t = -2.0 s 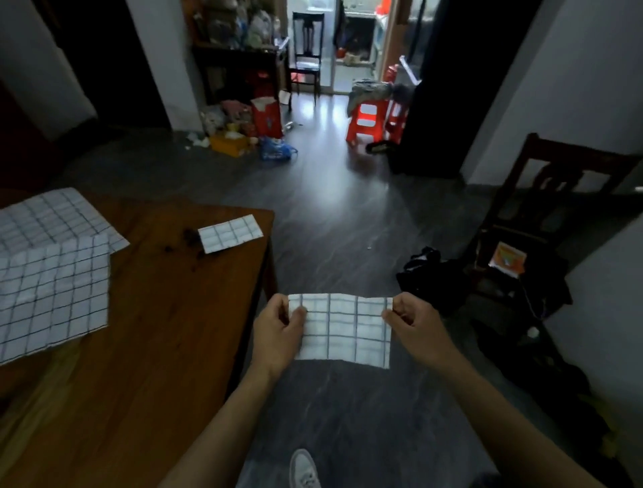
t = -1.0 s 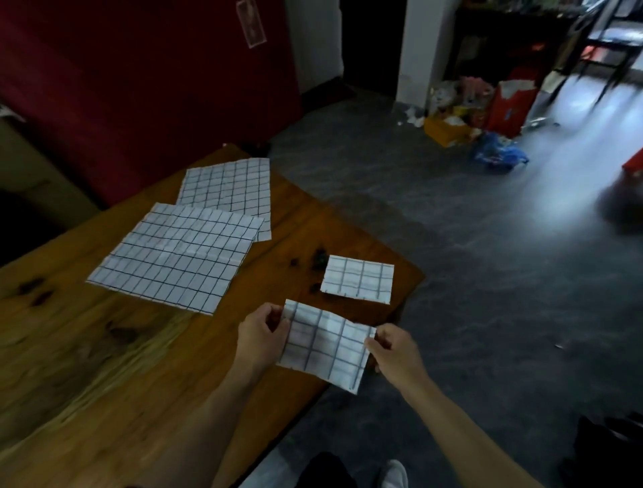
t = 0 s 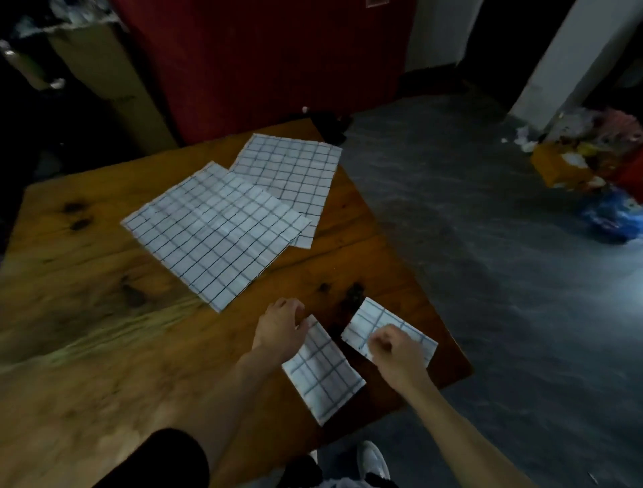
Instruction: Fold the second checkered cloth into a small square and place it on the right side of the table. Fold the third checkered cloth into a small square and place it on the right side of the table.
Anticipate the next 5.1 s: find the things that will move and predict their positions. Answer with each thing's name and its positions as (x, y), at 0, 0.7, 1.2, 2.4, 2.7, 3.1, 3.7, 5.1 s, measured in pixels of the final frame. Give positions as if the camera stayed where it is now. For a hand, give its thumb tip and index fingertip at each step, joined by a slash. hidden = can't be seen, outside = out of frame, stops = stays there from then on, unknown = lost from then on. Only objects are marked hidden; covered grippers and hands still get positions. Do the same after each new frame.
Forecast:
left hand: (308, 317)/(303, 305) (171, 438)/(139, 413) outside outside outside outside outside (40, 72)/(54, 70)
right hand: (368, 340)/(368, 345) (239, 381)/(238, 348) outside outside outside outside outside (54, 87)/(73, 81)

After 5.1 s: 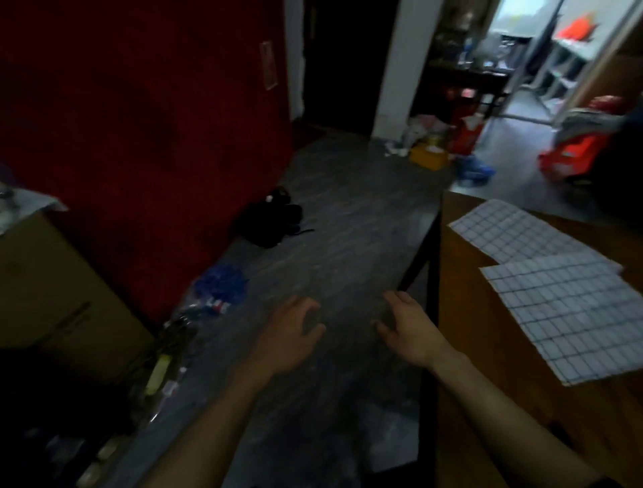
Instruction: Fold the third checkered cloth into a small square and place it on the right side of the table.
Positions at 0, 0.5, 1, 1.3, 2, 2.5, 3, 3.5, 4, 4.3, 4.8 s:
white checkered cloth: (578, 314) (578, 314) (578, 314) (578, 314) (578, 314) (574, 305) (582, 297) (581, 278) (559, 282) (546, 285) (510, 285)
left hand: (325, 323)/(320, 307) (403, 279)/(406, 269) (490, 264)/(500, 259) (513, 258)/(523, 257) (504, 266)/(524, 263) (494, 272)/(507, 275) (519, 261)/(521, 257) (513, 241)/(538, 238) (499, 240)/(501, 239) (484, 238)/(489, 238) (459, 230)/(462, 231)
right hand: (373, 325)/(376, 296) (450, 289)/(464, 273) (535, 293)/(559, 289) (562, 294)/(590, 297) (537, 299)/(559, 300) (521, 319)/(551, 313) (516, 306)/(551, 306) (558, 298)/(556, 295) (539, 313)/(536, 309) (525, 318)/(521, 317) (496, 318)/(495, 315)

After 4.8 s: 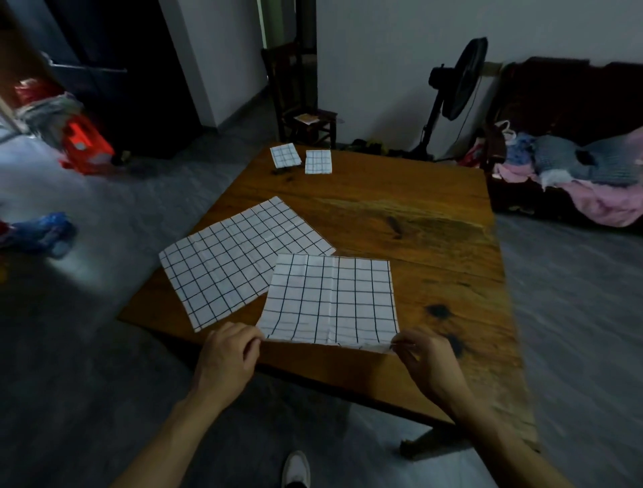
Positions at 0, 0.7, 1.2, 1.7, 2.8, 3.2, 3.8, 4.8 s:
white checkered cloth: (331, 305) (321, 297) (325, 311) (322, 311) (323, 315) (324, 315) (323, 310) (372, 276)
left hand: (257, 344)/(263, 342) (262, 248)/(263, 248) (285, 261)/(285, 242) (303, 301)/(304, 280) (263, 336)/(267, 320) (251, 337)/(258, 328) (272, 312)/(266, 310) (321, 261)/(316, 257)
right hand: (395, 347)/(392, 347) (377, 267)/(376, 268) (377, 284)/(382, 267) (331, 304)/(337, 286) (361, 353)/(380, 335) (382, 366)/(382, 335) (337, 336)/(346, 318) (415, 262)/(410, 262)

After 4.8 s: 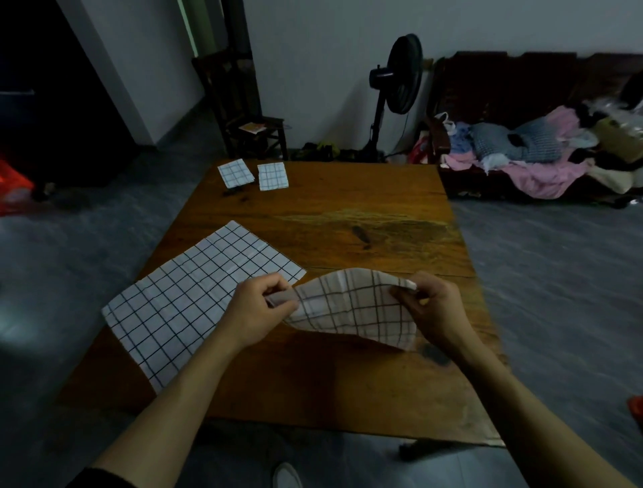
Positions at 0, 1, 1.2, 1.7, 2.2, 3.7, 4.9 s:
white checkered cloth: (352, 305) (325, 309) (322, 299) (327, 325) (326, 326) (325, 330) (325, 322)
left hand: (295, 304)/(289, 302) (288, 256)/(286, 254) (286, 261)/(283, 262) (290, 329)/(291, 316) (299, 328)/(295, 310) (302, 323)/(287, 300) (318, 295)/(317, 296)
right hand: (396, 290)/(392, 292) (366, 262)/(364, 260) (364, 267)/(361, 263) (369, 320)/(360, 309) (352, 315)/(346, 305) (345, 323)/(347, 290) (332, 287)/(331, 281)

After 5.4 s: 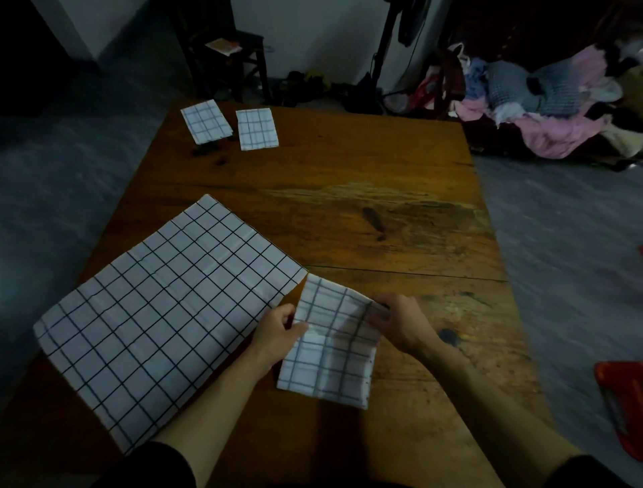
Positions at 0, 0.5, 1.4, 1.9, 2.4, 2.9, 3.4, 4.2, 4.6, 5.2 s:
white checkered cloth: (333, 341) (325, 366) (320, 366) (322, 365) (327, 367) (323, 359) (347, 337) (498, 475) outside outside
left hand: (306, 324)/(308, 321) (286, 338)/(287, 333) (300, 369)/(305, 329) (295, 356)/(298, 331) (290, 349)/(300, 326) (305, 332)/(305, 330) (322, 312)/(323, 313) (440, 452)/(446, 452) outside outside
right hand: (367, 313)/(364, 312) (354, 350)/(348, 343) (325, 382)/(323, 339) (346, 364)/(346, 329) (355, 354)/(350, 323) (338, 338)/(336, 334) (378, 330)/(379, 338) (546, 475)/(540, 479) outside outside

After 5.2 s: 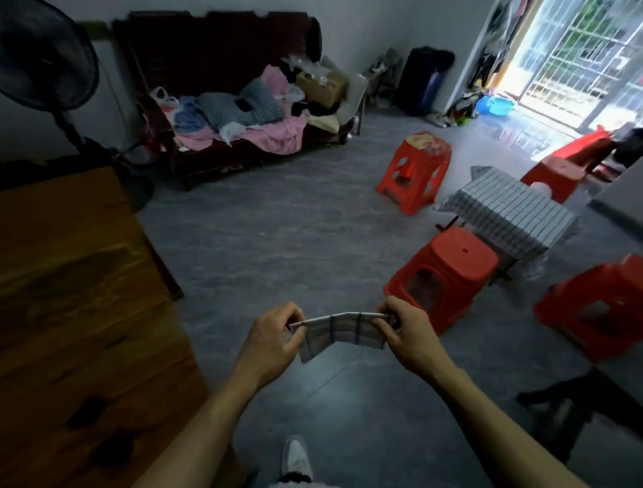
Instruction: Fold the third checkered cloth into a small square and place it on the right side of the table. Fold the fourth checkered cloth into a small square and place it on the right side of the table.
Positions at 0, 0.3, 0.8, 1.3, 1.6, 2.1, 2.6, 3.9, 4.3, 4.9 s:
white checkered cloth: (342, 331) (324, 258) (286, 176) (210, 130) (170, 104) (112, 89) (41, 91) outside outside outside
left hand: (305, 328)/(301, 328) (292, 258)/(288, 259) (260, 177)/(260, 174) (186, 135)/(185, 131) (146, 109)/(143, 105) (82, 95)/(83, 91) (17, 100)/(17, 94) outside outside outside
right hand: (376, 321)/(381, 320) (352, 245)/(357, 243) (304, 163)/(308, 162) (227, 118)/(229, 116) (186, 93)/(186, 89) (115, 77)/(118, 72) (36, 81)/(38, 76) outside outside outside

